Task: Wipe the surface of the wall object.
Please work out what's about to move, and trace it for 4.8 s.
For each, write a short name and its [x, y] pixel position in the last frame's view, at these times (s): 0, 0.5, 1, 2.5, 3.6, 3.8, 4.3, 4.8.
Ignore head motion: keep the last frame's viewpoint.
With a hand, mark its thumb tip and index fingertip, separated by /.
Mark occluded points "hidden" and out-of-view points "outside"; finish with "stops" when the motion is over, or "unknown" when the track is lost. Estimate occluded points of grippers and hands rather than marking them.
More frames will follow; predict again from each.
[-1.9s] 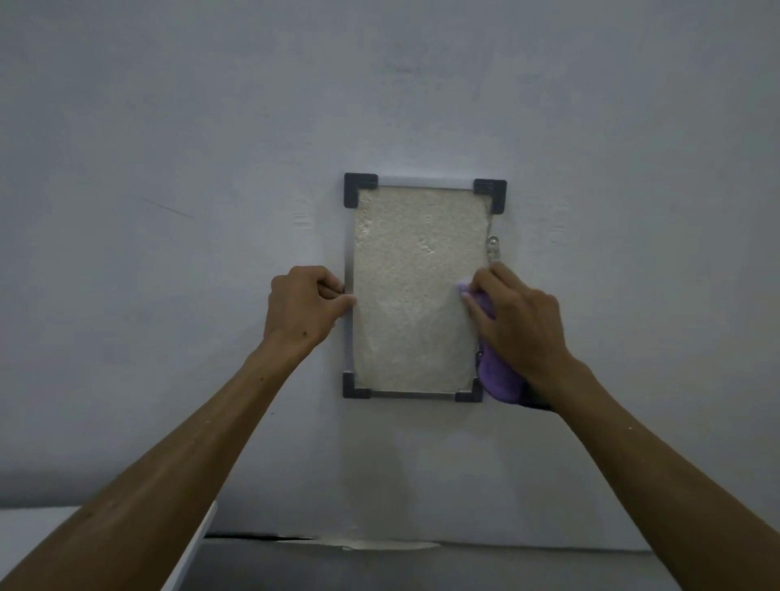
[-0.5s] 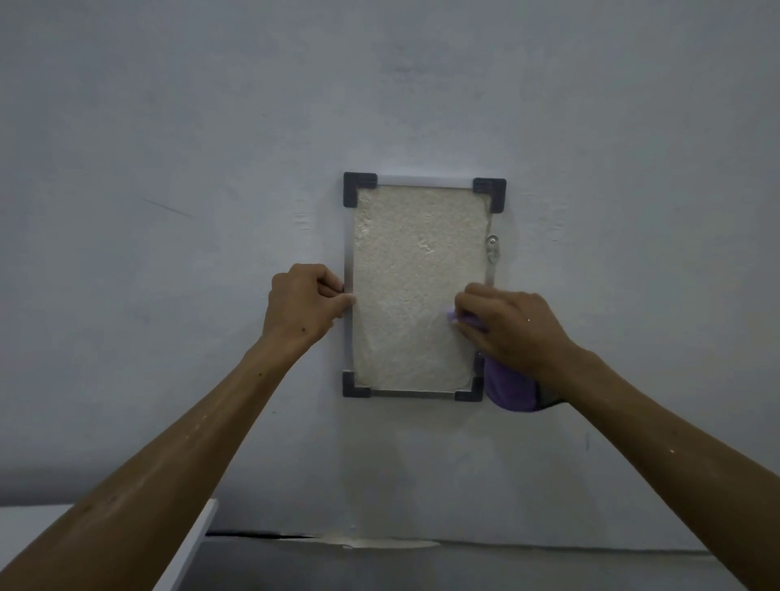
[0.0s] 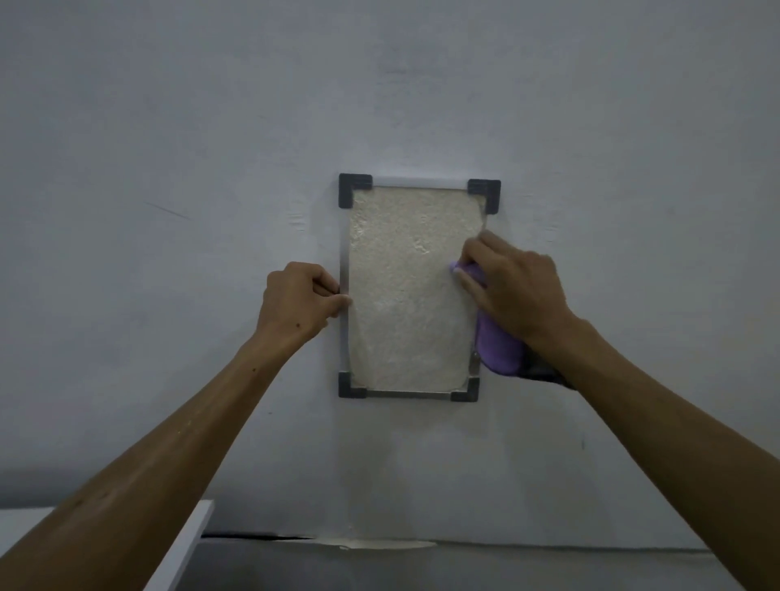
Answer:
purple and gray cleaning cloth: [497, 341] [489, 373] [472, 347] [433, 352] [399, 359] [397, 374] [389, 364] [385, 382]
left hand: [349, 295]/[337, 291] [348, 295]/[338, 293] [348, 295]/[337, 293] [348, 299]/[338, 296] [346, 307]/[338, 303] [347, 310]/[339, 306] [342, 334]/[338, 328] [344, 338]/[339, 335]
right hand: [456, 268]/[472, 268] [434, 311]/[447, 310] [439, 277]/[452, 277] [403, 282]/[416, 282] [360, 288]/[371, 288] [346, 306]/[359, 308] [359, 289]/[369, 291] [353, 308]/[364, 315]

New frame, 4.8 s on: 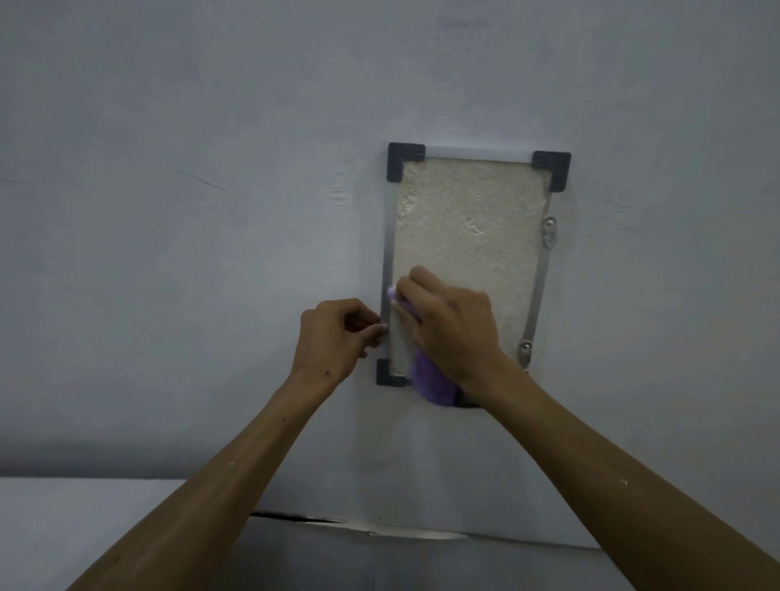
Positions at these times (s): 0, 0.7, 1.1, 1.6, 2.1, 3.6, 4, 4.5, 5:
purple and gray cleaning cloth: [431, 373] [435, 360] [448, 425] [447, 438] [438, 405] [405, 396] [439, 372] [421, 393] [427, 388]
left hand: [385, 323]/[380, 320] [382, 323]/[378, 320] [384, 325]/[378, 322] [383, 324]/[377, 321] [383, 324]/[379, 322] [395, 260]/[381, 257] [395, 261]/[382, 257] [396, 261]/[381, 258] [395, 264]/[381, 263]
right hand: [398, 292]/[409, 300] [407, 275]/[419, 281] [396, 350]/[405, 351] [399, 359]/[408, 363] [397, 322]/[408, 325] [406, 303]/[415, 314] [458, 279]/[468, 293] [422, 296]/[433, 309] [460, 302]/[467, 318]

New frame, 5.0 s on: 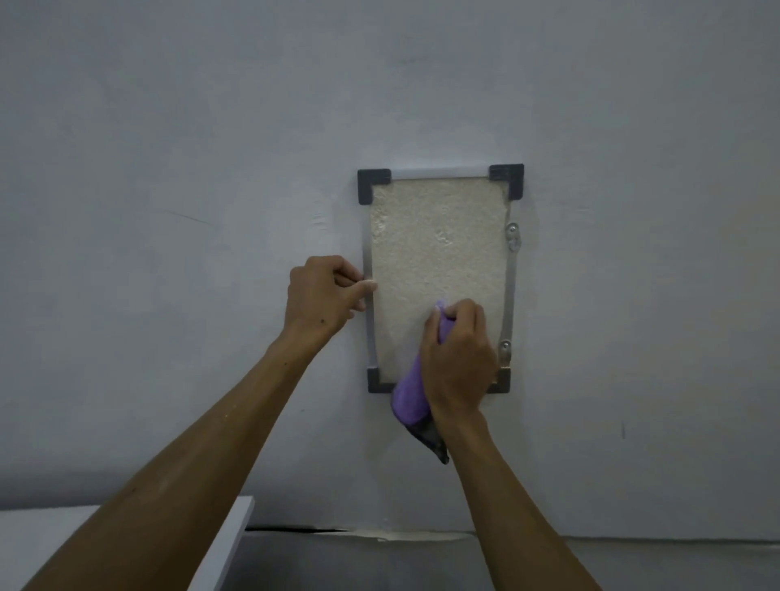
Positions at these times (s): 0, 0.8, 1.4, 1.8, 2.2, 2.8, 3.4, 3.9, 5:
purple and gray cleaning cloth: [413, 392] [429, 398] [489, 399] [522, 390] [530, 372] [551, 384] [535, 389] [543, 388] [464, 407]
left hand: [374, 279]/[362, 279] [375, 286]/[362, 286] [377, 308]/[362, 300] [376, 309]/[361, 304] stops
right hand: [437, 309]/[445, 323] [424, 316]/[436, 324] [453, 321]/[468, 328] [464, 321]/[480, 324] [487, 296]/[503, 300] [499, 312]/[517, 316] [492, 320]/[508, 326] [500, 311]/[518, 319] [438, 325]/[454, 333]

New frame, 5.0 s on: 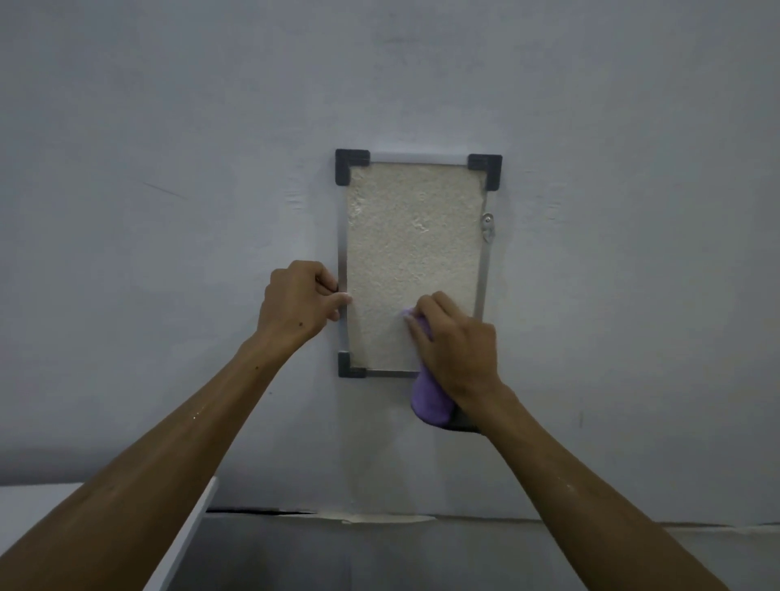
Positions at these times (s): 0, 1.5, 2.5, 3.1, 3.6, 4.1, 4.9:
purple and gray cleaning cloth: [431, 392] [355, 395] [352, 394] [366, 402] [435, 385] [398, 372] [464, 370]
right hand: [411, 311]/[426, 320] [359, 308]/[370, 319] [359, 305]/[369, 316] [354, 312]/[359, 324] [448, 299]/[460, 314] [407, 288]/[418, 301] [472, 284]/[484, 291]

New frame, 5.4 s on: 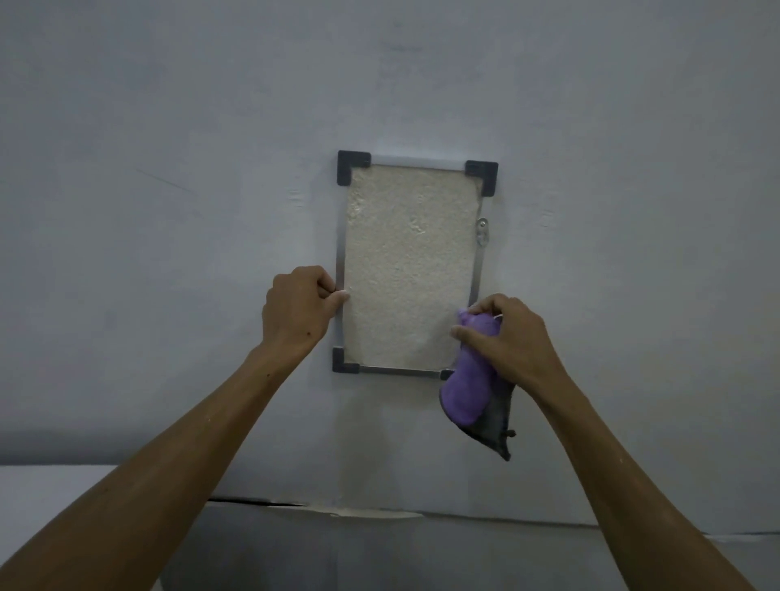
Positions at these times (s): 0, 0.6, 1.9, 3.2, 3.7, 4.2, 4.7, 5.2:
purple and gray cleaning cloth: [474, 385] [478, 371] [470, 370] [462, 386] [463, 415] [460, 382] [456, 422] [450, 375]
left hand: [349, 287]/[335, 292] [348, 288]/[336, 291] [349, 290]/[336, 293] [349, 290]/[336, 294] [349, 290]/[336, 293] [348, 296]/[334, 298] [347, 300]/[335, 301] [347, 307]/[333, 307]
right hand: [455, 329]/[471, 317] [458, 338]/[461, 324] [461, 314]/[471, 315] [454, 336]/[456, 327] [441, 367]/[448, 370] [454, 333]/[463, 335] [431, 371]/[439, 372] [438, 321]/[444, 319]

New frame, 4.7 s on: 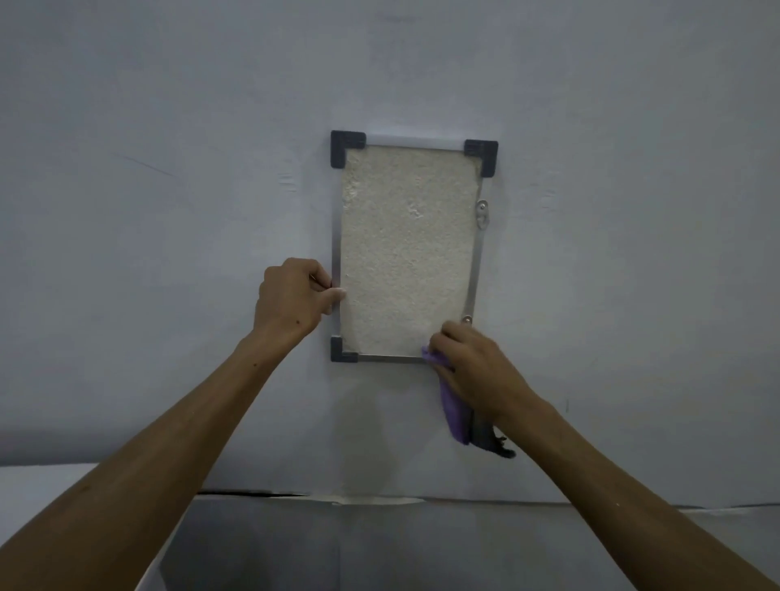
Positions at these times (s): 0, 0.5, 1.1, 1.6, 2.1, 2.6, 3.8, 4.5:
purple and gray cleaning cloth: [458, 409] [451, 362] [442, 405] [439, 387] [412, 356] [411, 348] [383, 358] [341, 358]
left hand: [343, 288]/[331, 290] [344, 296]/[330, 296] [344, 298]/[330, 299] [344, 296]/[329, 296] [343, 296]/[329, 298] [343, 299]/[328, 301] [343, 297]/[329, 303] [334, 305]/[328, 304]
right hand: [432, 358]/[440, 359] [438, 307]/[444, 305] [420, 362]/[418, 348] [425, 331]/[429, 323] [419, 307]/[430, 299] [426, 297]/[437, 287] [397, 300]/[409, 298] [352, 303]/[363, 296]

